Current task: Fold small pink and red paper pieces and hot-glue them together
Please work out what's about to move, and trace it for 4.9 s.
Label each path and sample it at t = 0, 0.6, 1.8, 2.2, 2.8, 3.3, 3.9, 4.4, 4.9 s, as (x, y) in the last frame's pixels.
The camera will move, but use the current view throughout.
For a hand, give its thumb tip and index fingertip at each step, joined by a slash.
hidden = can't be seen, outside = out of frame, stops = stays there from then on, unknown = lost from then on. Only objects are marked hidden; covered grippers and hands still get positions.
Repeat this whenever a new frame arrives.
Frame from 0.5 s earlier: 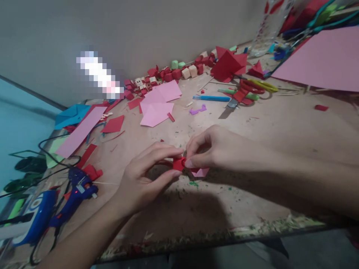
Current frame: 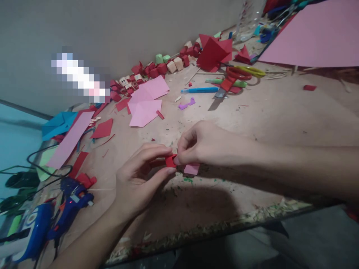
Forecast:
small folded red paper box: (171, 161) (170, 160) (172, 145) (166, 149) (153, 146) (159, 152) (160, 151) (167, 152) (159, 150)
small folded pink paper box: (192, 170) (192, 170) (192, 170) (192, 170) (165, 151) (168, 149) (164, 147) (167, 148) (158, 149)
left hand: (173, 169)/(174, 152) (173, 168)/(168, 149) (164, 156)/(159, 146) (168, 156)/(164, 142) (154, 151)/(146, 138) (157, 156)/(156, 146) (158, 159)/(162, 152) (165, 158)/(161, 140) (161, 158)/(158, 144)
right hand: (183, 162)/(187, 171) (175, 159)/(174, 159) (167, 143)/(167, 153) (163, 153)/(166, 160) (162, 155)/(163, 138) (167, 149)/(165, 143) (158, 158)/(157, 144) (161, 153)/(157, 144) (163, 144)/(157, 130)

